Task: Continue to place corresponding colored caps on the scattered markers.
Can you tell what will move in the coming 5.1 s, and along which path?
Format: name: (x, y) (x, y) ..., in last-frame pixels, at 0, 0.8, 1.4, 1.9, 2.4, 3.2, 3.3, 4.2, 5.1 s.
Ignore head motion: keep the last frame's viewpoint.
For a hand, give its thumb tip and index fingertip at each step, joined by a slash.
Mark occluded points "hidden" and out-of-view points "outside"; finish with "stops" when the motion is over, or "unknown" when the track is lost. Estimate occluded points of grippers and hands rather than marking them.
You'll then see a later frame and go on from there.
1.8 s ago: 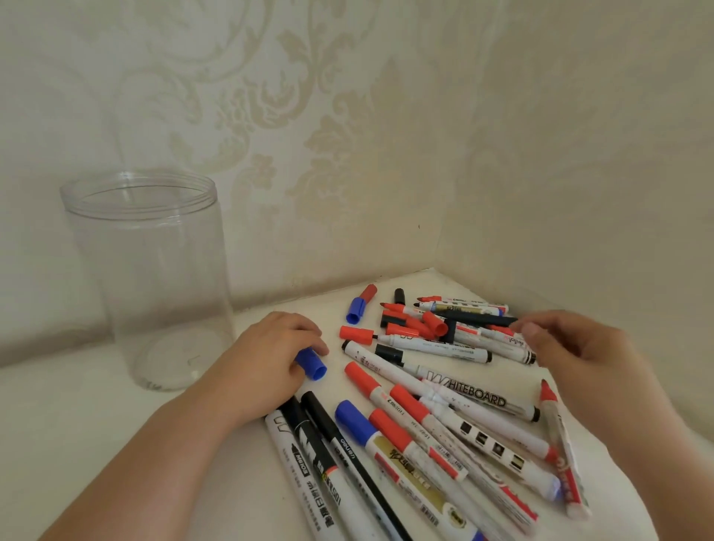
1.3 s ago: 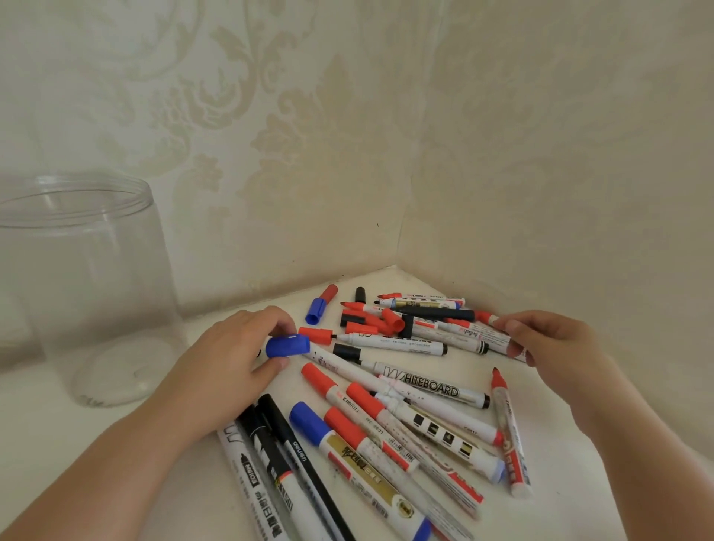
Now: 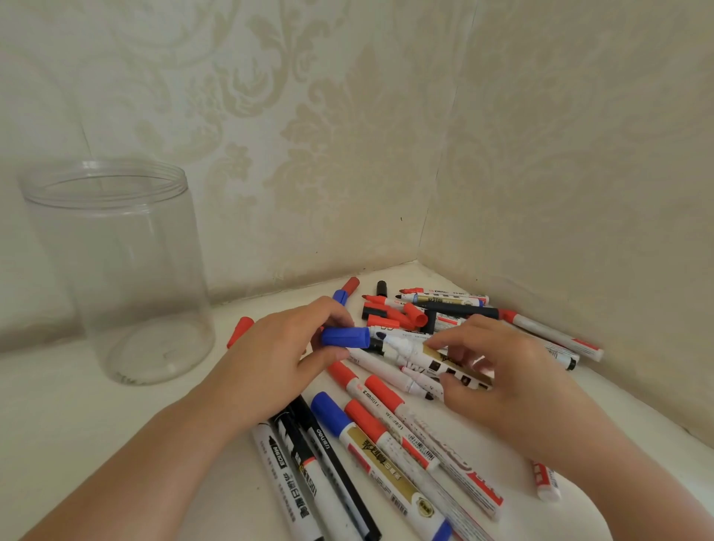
blue marker cap: (345, 337) (369, 346) (389, 368) (375, 386) stops
blue marker with gold label: (433, 360) (418, 353) (452, 377) (437, 442) stops
black marker cap: hidden (270, 334) (270, 334) (269, 336) (288, 331) (335, 330) (338, 326) (355, 337) (373, 357)
white marker with black tip: (390, 374) (390, 374) (390, 374) (390, 374) (369, 355) (395, 342) (405, 334) (414, 356) (419, 369)
left hand: (353, 348)/(363, 326) (391, 351)/(389, 334) (272, 303)/(294, 294) (248, 324)/(291, 301) (289, 327)/(301, 309) (345, 334)/(358, 309) (347, 333)/(359, 308) (359, 347)/(373, 326) (376, 382)/(380, 365)
right hand: (431, 376)/(413, 354) (421, 355)/(394, 336) (445, 361)/(428, 355) (424, 368)/(426, 380) (417, 393)/(384, 362) (404, 339)/(418, 285) (408, 333)/(429, 275) (389, 363)/(380, 341) (391, 368)/(379, 334)

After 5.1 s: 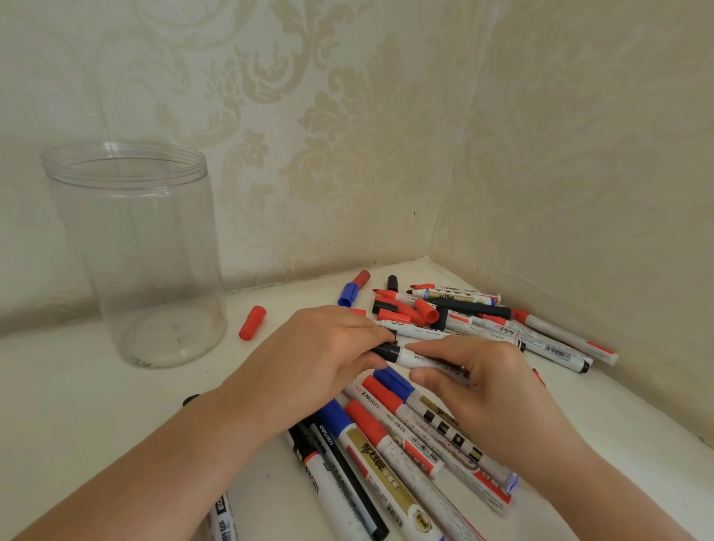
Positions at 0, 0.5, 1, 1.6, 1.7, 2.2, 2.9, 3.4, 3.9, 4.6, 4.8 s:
black marker cap: (386, 351) (395, 347) (417, 345) stops
white marker with black tip: (435, 365) (437, 367) (482, 395) stops
white whiteboard marker with black cap: (220, 504) (220, 504) (235, 442) (328, 388) (339, 425) stops
red marker cap: (252, 322) hidden hidden (279, 326) (282, 329) (368, 345) (360, 341) (394, 354) (395, 352) (453, 344) (448, 346)
white marker with red tip: (553, 483) (553, 483) (553, 483) (553, 483) (553, 483) (603, 449) (437, 356) (436, 359) (445, 363) (476, 361) (482, 362)
white whiteboard marker with black tip: (418, 331) (418, 331) (418, 331) (418, 331) (418, 331) (418, 331) (418, 331) (418, 331) (418, 331) (418, 331) (449, 310)
left hand: (389, 376)/(392, 359) (329, 301)/(352, 281) (273, 281)/(305, 276) (286, 315)/(289, 283) (280, 316)/(284, 283) (386, 343)/(405, 307) (373, 348)/(379, 337) (410, 365)/(406, 346) (411, 360)/(413, 338) (360, 317)/(364, 298) (366, 316)/(367, 305)
right hand: (404, 363)/(392, 328) (413, 349)/(404, 322) outside/(264, 489) (320, 454)/(299, 448) (349, 404)/(329, 401) (566, 405)/(572, 404) (426, 357)/(407, 336) (419, 356)/(406, 338) (419, 360)/(408, 345) (471, 318)/(447, 312) (448, 324)/(431, 323)

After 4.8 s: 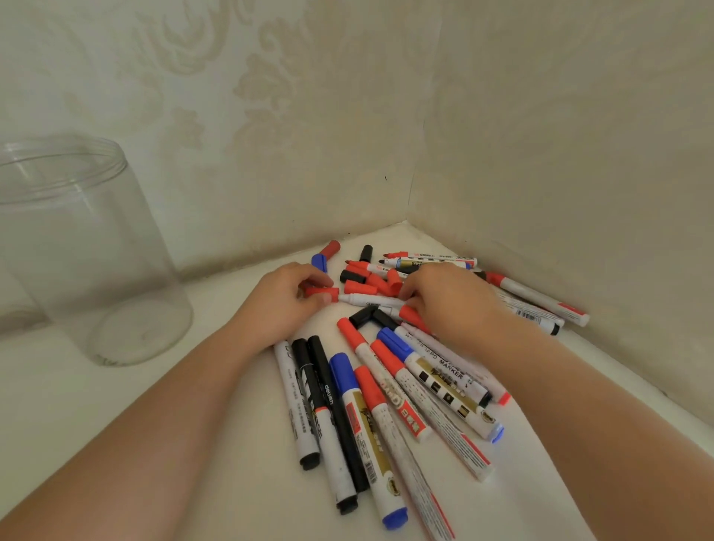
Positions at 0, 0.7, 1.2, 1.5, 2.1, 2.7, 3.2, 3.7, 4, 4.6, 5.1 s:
white marker with red tip: (447, 335) (464, 339) stops
red marker cap: (321, 293) (320, 263) (289, 261) (315, 301) (318, 298) stops
white whiteboard marker with black tip: (382, 301) (432, 261) (446, 259) (455, 283) (457, 289) (423, 300) (435, 315) (422, 326) (436, 340) (449, 366) (449, 366)
black marker cap: (363, 316) (363, 316) (363, 316) (363, 316) (356, 296) (341, 299) (361, 318) (361, 320) (388, 323) (394, 321) (394, 321)
white whiteboard marker with black tip: (419, 299) (419, 299) (419, 299) (419, 299) (419, 299) (419, 299) (419, 299) (419, 299) (419, 299) (442, 309) (448, 304)
black marker cap: (404, 286) (404, 286) (404, 286) (404, 286) (404, 286) (404, 286) (404, 286) (404, 286) (404, 286) (398, 284) (373, 269)
left hand: (333, 294)/(335, 282) (331, 267)/(340, 246) (304, 272)/(312, 249) (328, 305)/(344, 287) (363, 298)/(380, 270) (348, 305)/(356, 285) (370, 320)/(377, 306) (367, 326)/(375, 310) (365, 311)/(379, 284) (398, 271)/(406, 252) (392, 269)/(385, 263)
right hand: (416, 297)/(401, 295) (449, 280)/(421, 278) (470, 294)/(467, 271) (482, 297)/(464, 283) (479, 296)/(461, 276) (447, 313)/(427, 291) (417, 321)/(404, 301) (409, 323)/(399, 312) (430, 333)/(433, 322) (460, 313)/(452, 297) (470, 305)/(465, 294)

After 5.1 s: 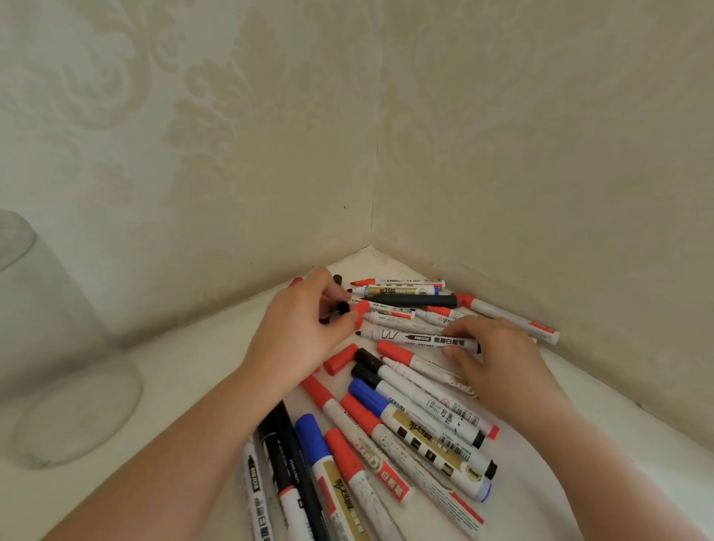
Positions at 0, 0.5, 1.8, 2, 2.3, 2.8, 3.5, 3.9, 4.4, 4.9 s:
white whiteboard marker with black tip: (421, 338) (390, 333) (382, 364) (383, 369) (385, 418) stops
black marker cap: (339, 309) (293, 337) (318, 363) (310, 351) (321, 366) stops
black marker cap: (315, 318) (315, 318) (315, 318) (315, 318) (315, 318) (315, 318) (316, 317) (319, 325) (318, 323) (321, 299)
left hand: (359, 311)/(350, 306) (307, 342)/(315, 317) (318, 370)/(324, 353) (308, 357)/(323, 335) (278, 351)/(323, 335) (291, 322)/(315, 311) (311, 324)/(327, 296) (315, 320)/(324, 299) (319, 321)/(331, 305) (325, 301)/(326, 281)
right hand: (442, 338)/(436, 325) (424, 340)/(405, 321) (397, 364)/(381, 357) (381, 382)/(371, 365) (375, 431)/(391, 407) (439, 342)/(426, 320) (433, 342)/(427, 326) (431, 344)/(421, 327) (435, 342)/(424, 324) (431, 334)/(422, 322)

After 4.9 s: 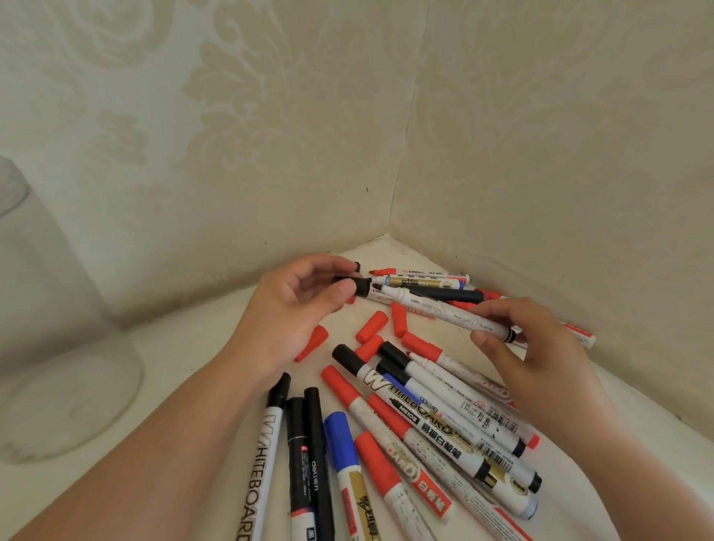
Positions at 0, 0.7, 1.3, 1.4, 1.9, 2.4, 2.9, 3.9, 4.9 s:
white marker with black label: (446, 311) (446, 316) (449, 315) (448, 315) (446, 323) (449, 328) (455, 353) (484, 361) (484, 361)
black marker cap: (353, 286) (353, 294) (341, 281) (332, 291) (355, 308) (367, 318) (366, 334) (390, 323) (390, 323)
white whiteboard marker with black tip: hidden hidden hidden hidden hidden hidden hidden (490, 317) (467, 313)
left hand: (357, 288)/(360, 266) (357, 305)/(361, 277) (351, 293)/(366, 266) (353, 296)/(371, 264) (367, 321)/(380, 281) (382, 320)/(401, 299) (389, 339)/(401, 307) (304, 282)/(317, 268) (361, 256)/(340, 250)
right hand: (470, 330)/(468, 317) (470, 333)/(461, 314) (471, 332)/(466, 312) (471, 331)/(464, 313) (469, 337)/(460, 314) (464, 332)/(449, 317) (455, 359)/(448, 356) (503, 326)/(498, 311) (487, 329)/(476, 318)

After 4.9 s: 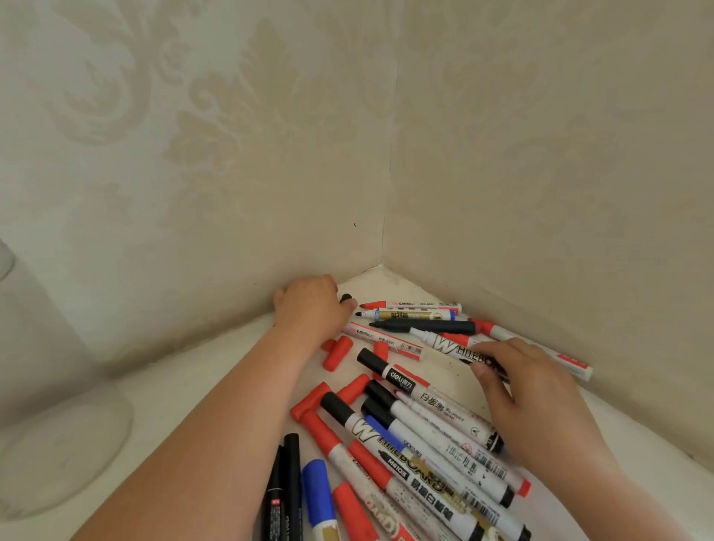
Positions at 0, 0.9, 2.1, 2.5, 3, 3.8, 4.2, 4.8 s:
white whiteboard marker with black tip: (452, 349) (438, 360) (442, 360) (437, 363) (430, 373) (430, 391) (422, 448) (370, 415)
black marker cap: (346, 299) (335, 347) (331, 331) (342, 352) (336, 368) (357, 384) (342, 401) (318, 366)
left hand: (351, 290)/(332, 284) (349, 359)/(337, 340) (337, 336)/(351, 314) (342, 369)/(338, 329) (369, 374)/(387, 358) (368, 395)/(398, 352) (374, 406)/(391, 392) (314, 354)/(341, 364)
right hand: (475, 364)/(464, 352) (450, 370)/(436, 351) (458, 370)/(441, 344) (450, 374)/(435, 351) (448, 386)/(450, 323) (452, 386)/(435, 383) (431, 468)/(463, 462) (445, 396)/(437, 397)

